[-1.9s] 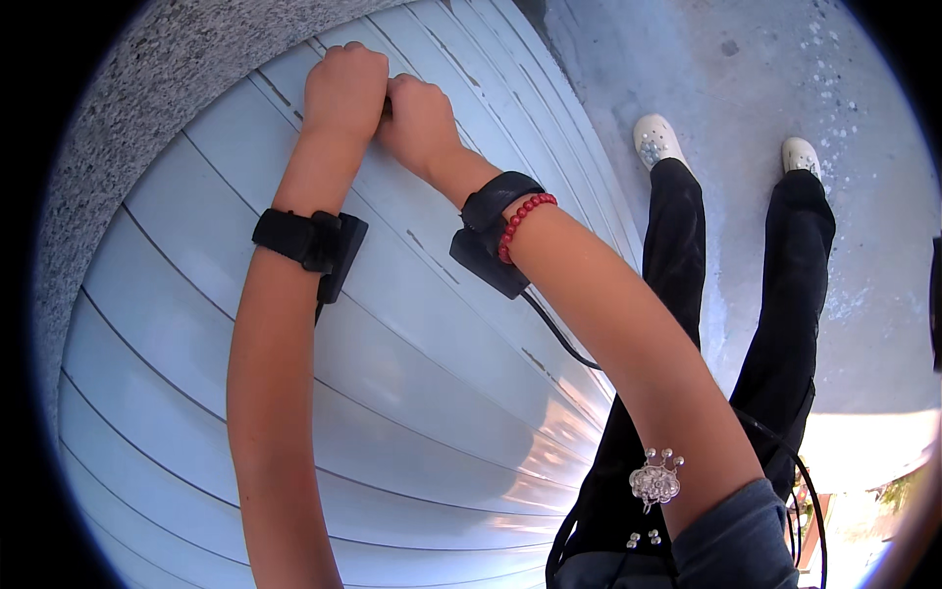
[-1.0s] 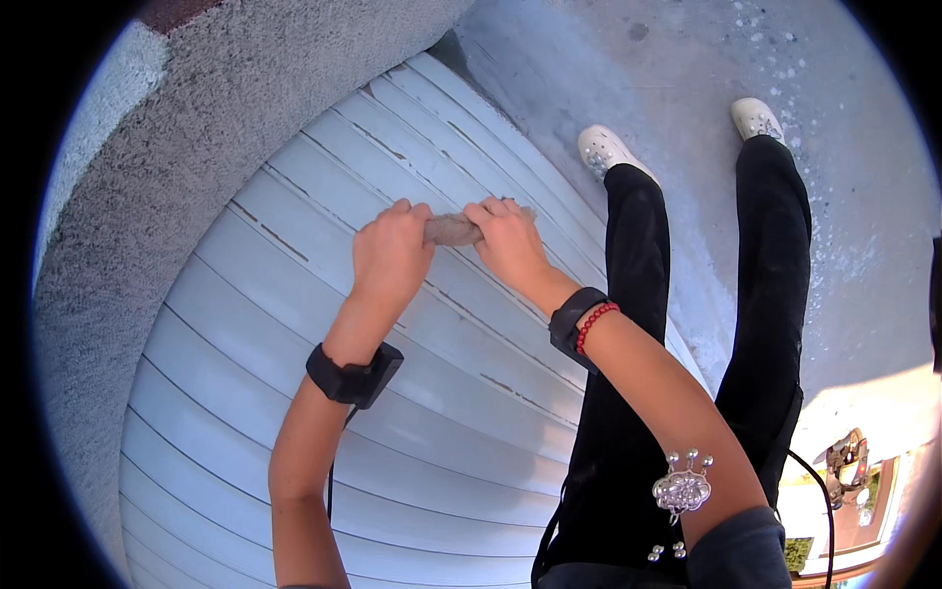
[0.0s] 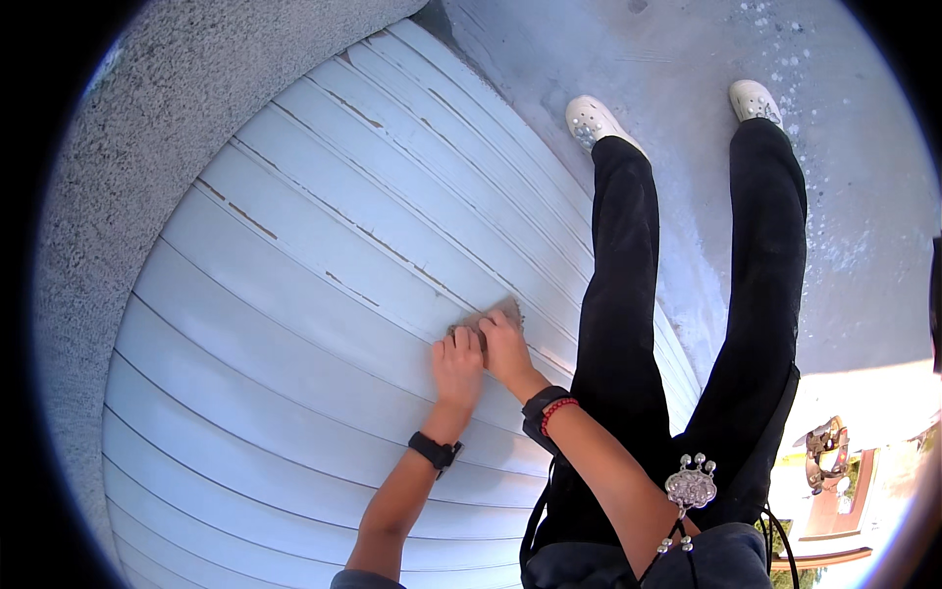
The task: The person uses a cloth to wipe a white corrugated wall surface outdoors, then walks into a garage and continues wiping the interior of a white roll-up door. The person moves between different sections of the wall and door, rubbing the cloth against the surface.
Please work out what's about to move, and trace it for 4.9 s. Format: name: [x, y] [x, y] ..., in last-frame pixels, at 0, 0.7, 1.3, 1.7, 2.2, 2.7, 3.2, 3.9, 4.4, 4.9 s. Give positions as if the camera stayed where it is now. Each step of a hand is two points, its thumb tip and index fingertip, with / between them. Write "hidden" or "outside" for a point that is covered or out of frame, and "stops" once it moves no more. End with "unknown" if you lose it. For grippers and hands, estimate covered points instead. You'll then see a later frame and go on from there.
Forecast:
gray-brown cloth: [483, 320] [477, 198] [381, 63] [343, 97] [461, 204] [477, 143] [390, 48] [492, 212] [702, 260] [625, 332]
left hand: [469, 346]/[468, 336] [439, 199]/[439, 184] [338, 72]/[348, 52] [312, 98]/[315, 88] [444, 238]/[444, 227] [452, 148]/[461, 132] [358, 57]/[363, 49] [472, 218]/[475, 211] [689, 287]/[683, 276] [614, 346]/[602, 333]
right hand: [482, 341]/[482, 329] [488, 221]/[496, 187] [397, 57]/[376, 50] [352, 98]/[335, 88] [461, 224]/[450, 216] [487, 155]/[473, 137] [406, 57]/[396, 48] [500, 200]/[498, 201] [701, 232]/[688, 233] [657, 317]/[646, 308]

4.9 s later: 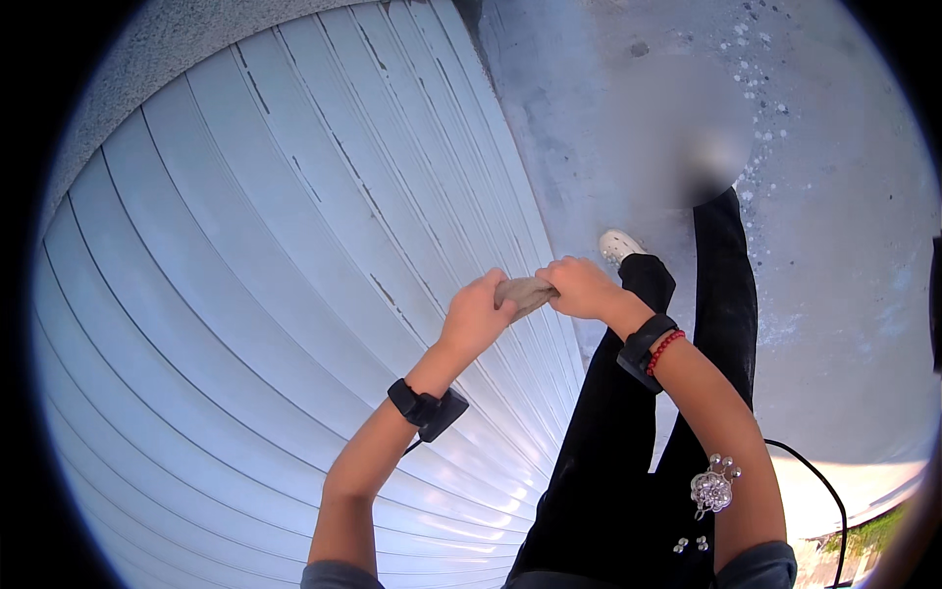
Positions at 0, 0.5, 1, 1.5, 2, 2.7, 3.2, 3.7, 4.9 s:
gray-brown cloth: [523, 294] [404, 170] [376, 197] [436, 266] [480, 342] hidden hidden [495, 282] hidden
left hand: [507, 300]/[501, 286] [377, 168]/[380, 159] [351, 188]/[352, 185] [425, 294]/[425, 293] [474, 360]/[472, 357] [409, 154]/[410, 154] [449, 213]/[451, 209] [487, 312]/[490, 308] [435, 154]/[434, 153]
right hand: [557, 294]/[549, 284] [421, 187]/[420, 173] [369, 183]/[367, 177] [437, 288]/[433, 277] [484, 355]/[479, 350] [437, 143]/[430, 149] [447, 209]/[444, 195] [491, 308]/[489, 298] [439, 141]/[451, 134]

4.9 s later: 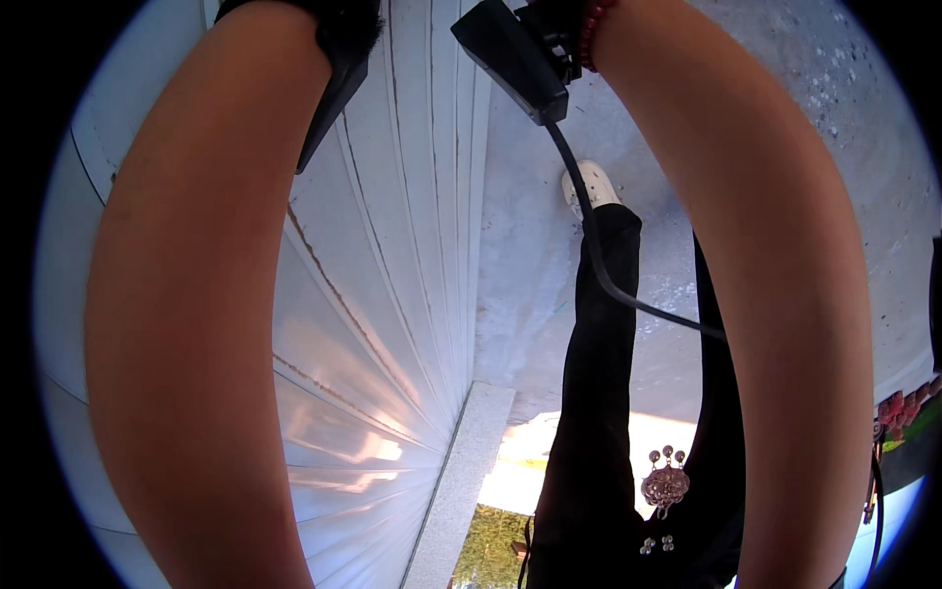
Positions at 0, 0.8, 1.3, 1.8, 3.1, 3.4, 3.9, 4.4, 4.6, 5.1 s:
gray-brown cloth: hidden [393, 256] [377, 218] [392, 280] [524, 268] [579, 267] [591, 240] [523, 36] [503, 45] [461, 69]
left hand: outside [421, 270]/[424, 266] [333, 279]/[343, 273] [378, 331]/[381, 333] [461, 244]/[457, 227] [521, 243]/[507, 220] [544, 262]/[538, 215] [486, 9]/outside outside [459, 99]/[458, 99]
right hand: outside [417, 275]/[421, 265] [416, 246]/[381, 206] [393, 311]/[377, 289] [586, 273]/[568, 252] [625, 262]/[600, 257] [590, 214]/[587, 226] [539, 55]/[545, 46] outside [463, 87]/[463, 72]

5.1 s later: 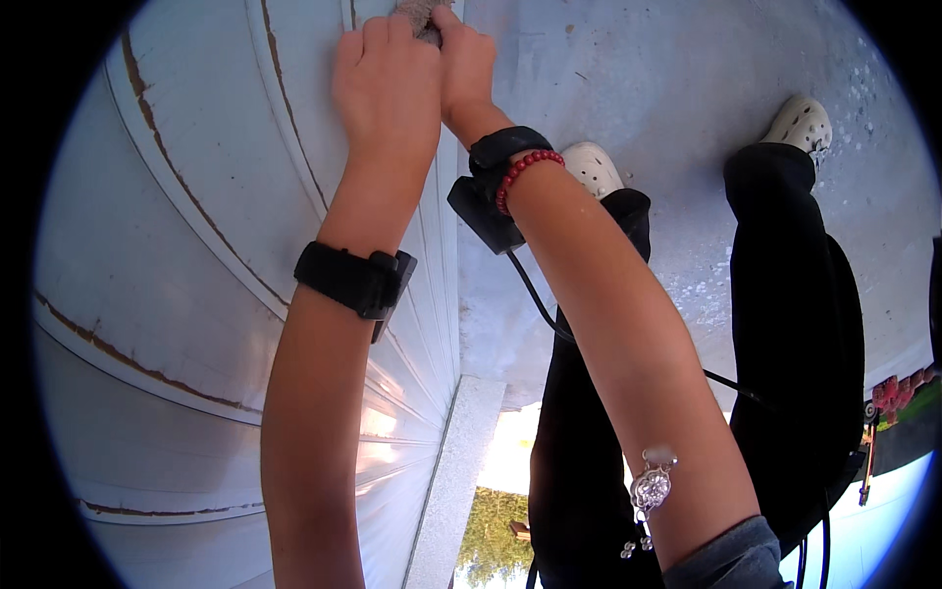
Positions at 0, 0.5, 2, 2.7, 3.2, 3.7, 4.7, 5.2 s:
gray-brown cloth: [421, 16] [431, 257] [617, 328] [498, 309] [442, 300] [445, 334] [451, 383] [317, 373]
left hand: [416, 57]/[414, 56] [417, 281]/[421, 273] [576, 347]/[572, 332] [408, 192]/[404, 186] [412, 306]/[411, 302] [309, 80]/[292, 69] [439, 408]/[445, 401] [310, 428]/[315, 426]
right hand: [426, 44]/[425, 24] [446, 262]/[437, 258] [649, 331]/[630, 295] [404, 196]/[416, 186] [450, 299]/[426, 283] [373, 121]/[343, 97] [467, 369]/[452, 367] [358, 341]/[317, 316]

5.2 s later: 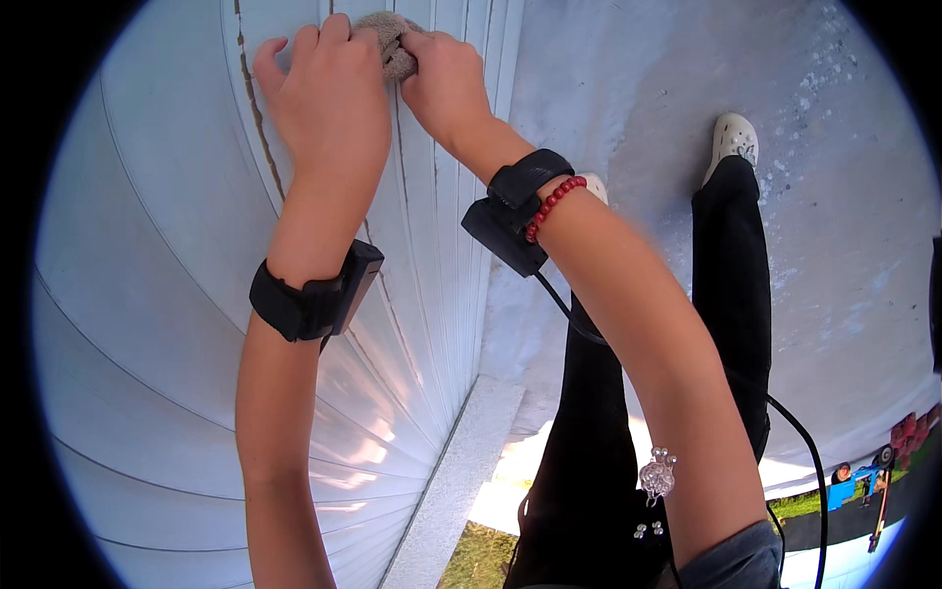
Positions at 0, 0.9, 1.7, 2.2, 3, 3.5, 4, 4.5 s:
gray-brown cloth: [387, 44] [621, 288] [826, 380] [762, 491] [740, 526] [679, 518] [646, 516] [613, 515]
left hand: [353, 69]/[363, 60] [580, 340]/[591, 332] [788, 402]/[786, 399] [742, 524]/[742, 519] [749, 526]/[747, 524] [696, 519]/[694, 515] [657, 518]/[656, 514] [621, 517]/[621, 514]
right hand: [423, 72]/[405, 27] [660, 264]/[644, 256] [865, 365]/[845, 337] [797, 462]/[781, 444] [730, 531]/[728, 524] [669, 522]/[671, 516] [637, 518]/[637, 513] [607, 516]/[607, 512]

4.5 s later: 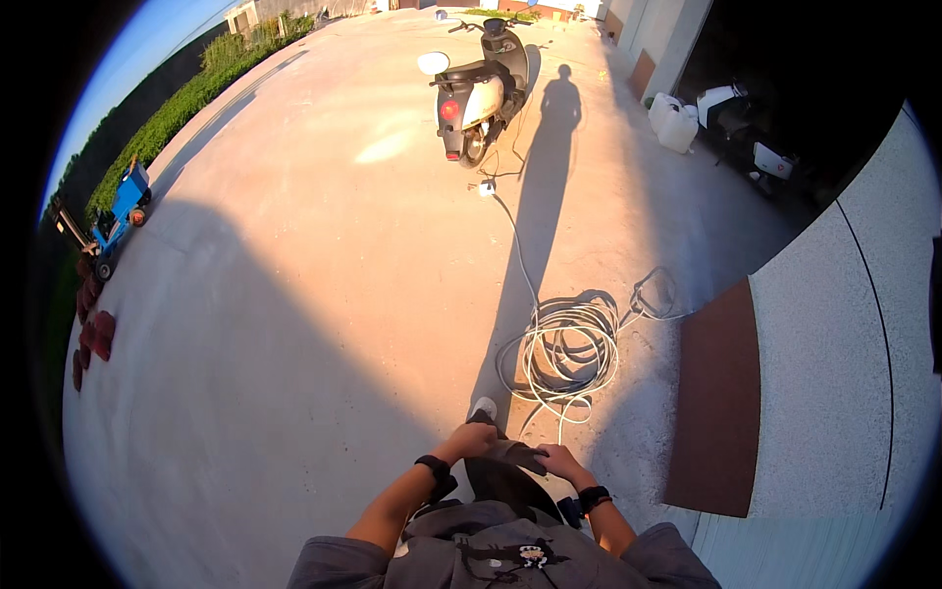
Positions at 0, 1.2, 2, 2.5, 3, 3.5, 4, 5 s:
gray-brown cloth: [517, 454] [593, 204] [663, 155] [697, 163] [743, 166] [765, 182] [790, 204] [817, 202]
left hand: [491, 451]/[490, 445] [576, 197]/[576, 202] [653, 144]/[652, 146] [686, 159]/[684, 162] [739, 158]/[740, 161] [762, 175]/[760, 177] [787, 197]/[785, 198] [815, 198]/[814, 198]
right hand: [534, 461]/[535, 458] [608, 198]/[608, 204] [669, 159]/[669, 165] [707, 161]/[706, 166] [747, 170]/[745, 174] [768, 185]/[767, 188] [793, 206]/[792, 210] [820, 206]/[819, 208]

